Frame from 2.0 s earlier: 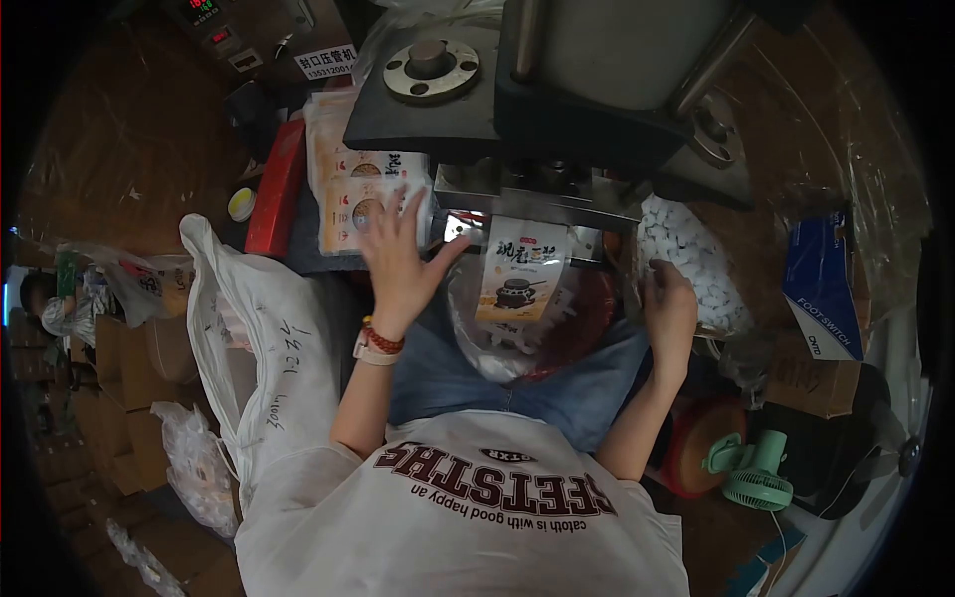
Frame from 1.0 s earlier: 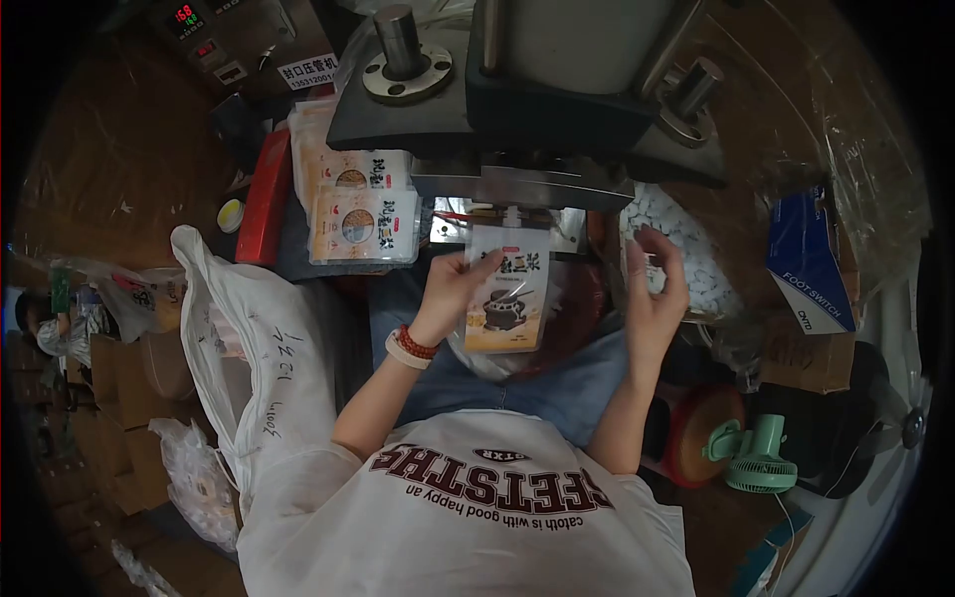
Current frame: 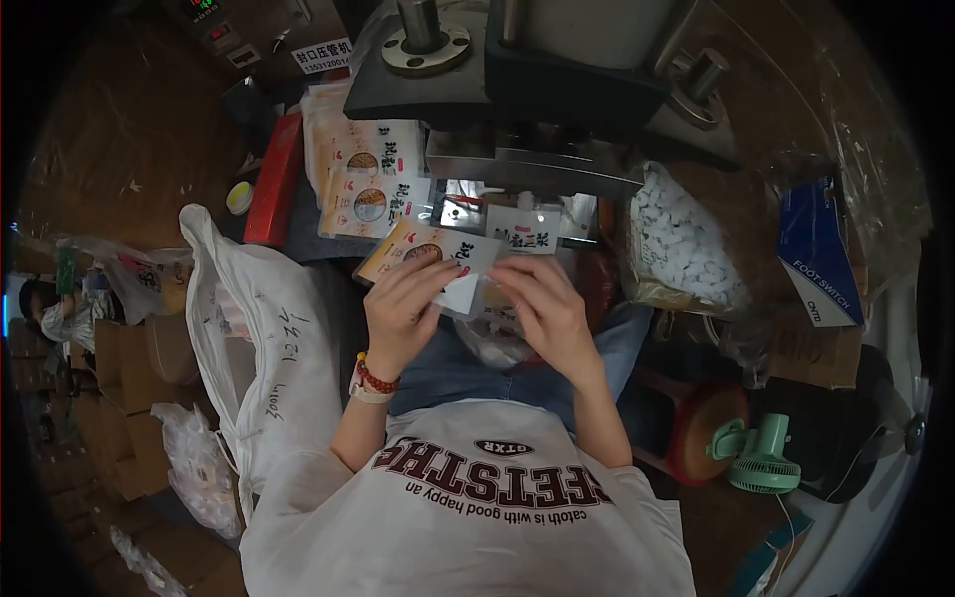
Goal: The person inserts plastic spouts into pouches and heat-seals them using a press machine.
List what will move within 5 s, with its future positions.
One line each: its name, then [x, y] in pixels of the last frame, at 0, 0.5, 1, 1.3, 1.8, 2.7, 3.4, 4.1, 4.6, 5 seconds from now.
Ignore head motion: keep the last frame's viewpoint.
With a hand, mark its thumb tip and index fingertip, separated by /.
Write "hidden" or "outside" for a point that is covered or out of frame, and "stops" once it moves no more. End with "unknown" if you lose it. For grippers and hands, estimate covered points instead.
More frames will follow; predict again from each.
printed pouch: [428, 264] [515, 276] [519, 248] [519, 248] hidden hidden hidden hidden hidden hidden
printed pouch: [376, 206] [376, 206] [371, 201] [397, 248] [382, 233] [494, 279] [512, 274] [520, 269] [520, 269] hidden
printed pouch: hidden hidden hidden [367, 163] [367, 163] [367, 163] [367, 163] [367, 163] [350, 195] [374, 241]
white plastic spout: [491, 272] [523, 203] hidden hidden hidden hidden hidden hidden hidden hidden
white plastic spout: hidden hidden [661, 247] [527, 275] [519, 279] [566, 272] [523, 202] hidden hidden hidden
white plastic spout: hidden hidden hidden hidden hidden hidden hidden hidden [660, 219] [505, 306]
left hand: [431, 293]/[454, 268] [512, 239]/[518, 249] [432, 233]/[405, 174] [408, 280]/[421, 254] [401, 262]/[415, 230] [491, 288]/[501, 266] [511, 236]/[518, 247] [406, 150]/[389, 132] [396, 152]/[354, 128] [391, 274]/[394, 242]
right hand: [515, 297]/[502, 269] [645, 237]/[652, 218] [663, 245]/[662, 234] [539, 287]/[539, 260] [509, 293]/[515, 266] [560, 286]/[571, 242] [640, 249]/[651, 230] [651, 228]/[658, 208] [654, 220]/[658, 206] [509, 315]/[519, 285]

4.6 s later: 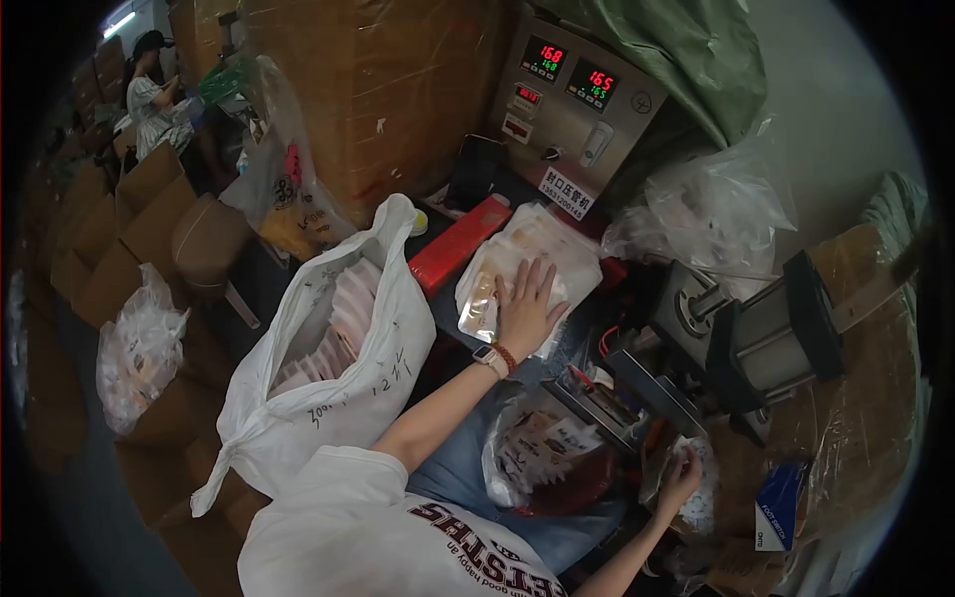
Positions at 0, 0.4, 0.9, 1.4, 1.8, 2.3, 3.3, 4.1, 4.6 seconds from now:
printed pouch: [504, 307] [510, 360] [586, 445] [632, 443] [647, 436] [647, 436] hidden hidden hidden
printed pouch: hidden [514, 303] [514, 303] [514, 303] [510, 303] [552, 409] [584, 436] hidden hidden
printed pouch: hidden hidden hidden hidden hidden [564, 332] [545, 319] [617, 427] [552, 376]
white plastic spout: [683, 455] [578, 465] [610, 466] hidden hidden hidden hidden hidden hidden
white plastic spout: hidden hidden hidden hidden [680, 462] [607, 444] hidden hidden hidden
white plastic spout: hidden hidden hidden hidden hidden hidden [687, 466] [613, 452] [589, 472]
left hand: [565, 311]/[552, 269] [501, 391]/[524, 372] [553, 454]/[581, 448] [612, 419]/[609, 423] [543, 366]/[538, 318] [549, 430]/[580, 421] [527, 376]/[532, 329] [557, 438]/[588, 432] [516, 388]/[540, 375]
right hand: [680, 454]/[687, 447] [577, 473]/[594, 456] [611, 483]/[618, 464] [681, 457]/[695, 449] [674, 463]/[686, 456] [610, 465]/[620, 447] [681, 461]/[692, 456] [610, 463]/[624, 445] [582, 482]/[597, 462]

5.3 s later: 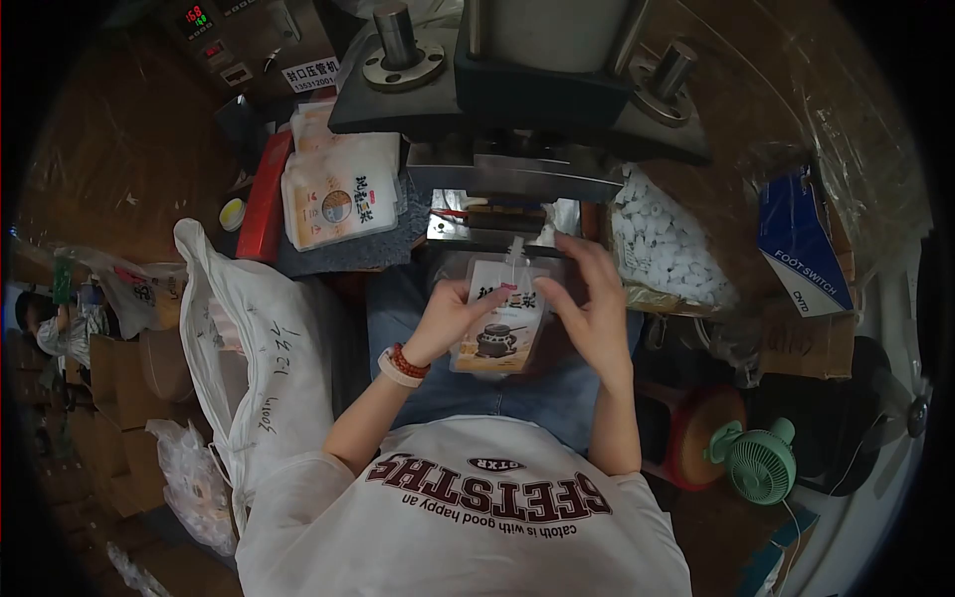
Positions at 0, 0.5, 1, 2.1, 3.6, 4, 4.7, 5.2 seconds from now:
printed pouch: [503, 316] [499, 270] [499, 265] hidden hidden hidden hidden hidden
printed pouch: [343, 203] [343, 203] [388, 264] [503, 267] hidden hidden hidden hidden
printed pouch: hidden hidden [340, 202] [340, 202] [487, 270] [492, 267] hidden hidden
printed pouch: hidden hidden hidden hidden [330, 203] [369, 256] [503, 314] [503, 270]
white plastic spout: hidden hidden hidden hidden hidden [564, 270] [519, 248] hidden
left hand: [505, 296]/[506, 301] [489, 241]/[484, 248] [397, 288]/[408, 265] [435, 213]/[405, 183] [476, 232]/[468, 233] [386, 288]/[401, 266] [501, 277]/[505, 282] [494, 226]/[500, 228]
right hand: [541, 283]/[557, 246] [626, 248]/[627, 241] [534, 292]/[543, 278] [628, 237]/[633, 218] [630, 239]/[633, 228] [550, 280]/[569, 259] [541, 264]/[560, 233] [628, 248]/[637, 236]

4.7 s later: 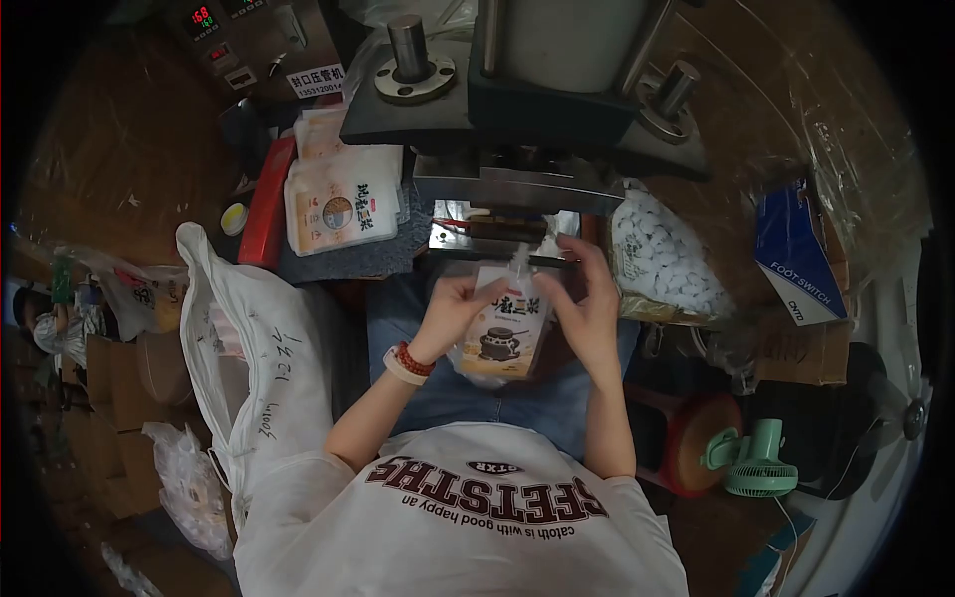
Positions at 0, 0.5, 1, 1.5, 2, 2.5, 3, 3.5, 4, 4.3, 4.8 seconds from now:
printed pouch: [504, 324] [504, 280] [507, 275] hidden hidden hidden hidden hidden hidden hidden hidden
printed pouch: [345, 207] [345, 207] [370, 261] [464, 325] [507, 283] [510, 277] hidden hidden hidden hidden hidden
printed pouch: hidden hidden [360, 229] [360, 229] [360, 229] [351, 250] [425, 306] [504, 281] [501, 277] [501, 277] hidden
printed pouch: hidden hidden hidden hidden hidden hidden [339, 209] [339, 209] [357, 240] [376, 266] [485, 312]
white plastic spout: hidden hidden [643, 239] [510, 318] hidden hidden hidden hidden hidden hidden hidden
white plastic spout: hidden hidden hidden hidden hidden [627, 257] [487, 303] hidden hidden hidden hidden
white plastic spout: hidden hidden hidden hidden hidden hidden hidden hidden hidden [637, 252] [520, 285]
left hand: [503, 287]/[506, 291] [496, 237]/[502, 238] [372, 293]/[390, 262] [459, 322]/[480, 305] [503, 247]/[511, 252] [382, 287]/[373, 243] [426, 319]/[450, 292] [501, 250]/[509, 255] [387, 283]/[388, 241] [387, 291]/[398, 266] [489, 318]/[496, 304]
right hand: [543, 274]/[562, 245] [627, 259]/[636, 247] [641, 246]/[648, 235] [513, 326]/[512, 304] [630, 263]/[641, 252] [631, 259]/[636, 242] [508, 327]/[487, 303] [636, 231]/[644, 218] [624, 248]/[628, 244] [623, 255]/[632, 234] [522, 307]/[518, 274]

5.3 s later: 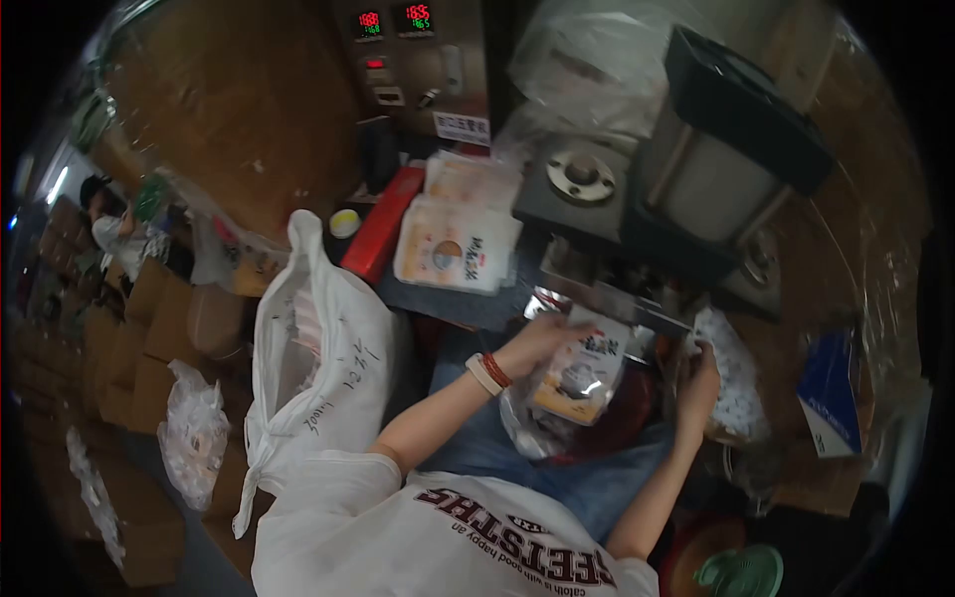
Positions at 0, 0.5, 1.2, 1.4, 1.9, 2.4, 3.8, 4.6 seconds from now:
printed pouch: [454, 254] [451, 296] [573, 381] [593, 378] [603, 356] [603, 356] hidden hidden
printed pouch: hidden [452, 252] [452, 252] [452, 252] [454, 255] [515, 342] [580, 365] hidden
printed pouch: hidden hidden hidden hidden hidden [466, 265] [482, 325] [570, 403]
white plastic spout: hidden [706, 335] [604, 375] [611, 320] [609, 321] [607, 323] hidden hidden
white plastic spout: hidden hidden hidden hidden [694, 359] [562, 372] hidden hidden
white plastic spout: hidden hidden hidden hidden hidden hidden [625, 376] [603, 350]
left hand: [586, 330]/[582, 338] [461, 332]/[475, 313] [555, 387]/[557, 380] [584, 340]/[585, 352] [493, 286]/[471, 247] [508, 368]/[537, 352] [466, 349]/[484, 332] [567, 393]/[561, 399]
right hand: [685, 363]/[693, 346] [695, 367]/[709, 352] [592, 391]/[598, 362] [686, 366]/[702, 348] [690, 360]/[697, 350] [566, 386]/[574, 359] [618, 385]/[630, 365] [616, 378]/[631, 356]

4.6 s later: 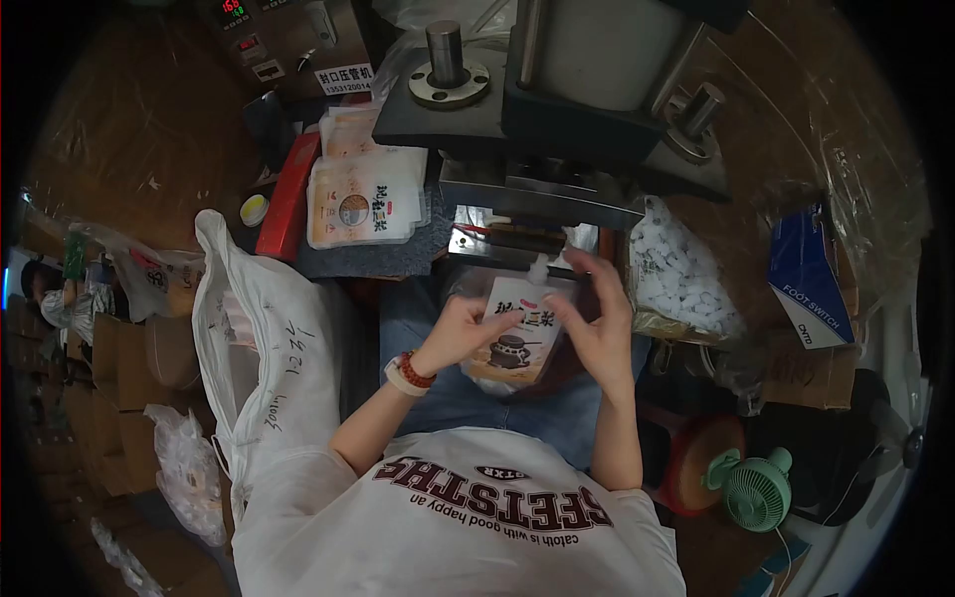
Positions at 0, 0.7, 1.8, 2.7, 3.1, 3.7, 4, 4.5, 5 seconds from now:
printed pouch: [515, 333] [516, 285] hidden hidden hidden hidden hidden hidden hidden
printed pouch: [361, 207] [361, 207] [450, 290] [521, 286] [521, 280] hidden hidden hidden hidden
printed pouch: hidden hidden [364, 211] [364, 211] [385, 262] [503, 326] [518, 292] [524, 276] hidden
printed pouch: hidden hidden hidden hidden [361, 208] [361, 208] [361, 208] [362, 234] [445, 297]
white plastic spout: hidden hidden hidden hidden [585, 277] [532, 266] hidden hidden hidden
white plastic spout: hidden hidden hidden hidden hidden hidden hidden [660, 262] [502, 318]
left hand: [510, 323]/[506, 330] [445, 229]/[415, 198] [453, 320]/[480, 295] [495, 253]/[489, 243] [388, 294]/[402, 269] [511, 301]/[511, 302] [520, 244]/[529, 254] [411, 280]/[397, 236] [444, 324]/[469, 304]
right hand: [554, 296]/[565, 269] [651, 276]/[653, 262] [543, 320]/[536, 294] [645, 272]/[648, 264] [576, 288]/[589, 257] [557, 289]/[567, 259] [638, 272]/[640, 274] [654, 268]/[665, 249] [504, 338]/[505, 317]

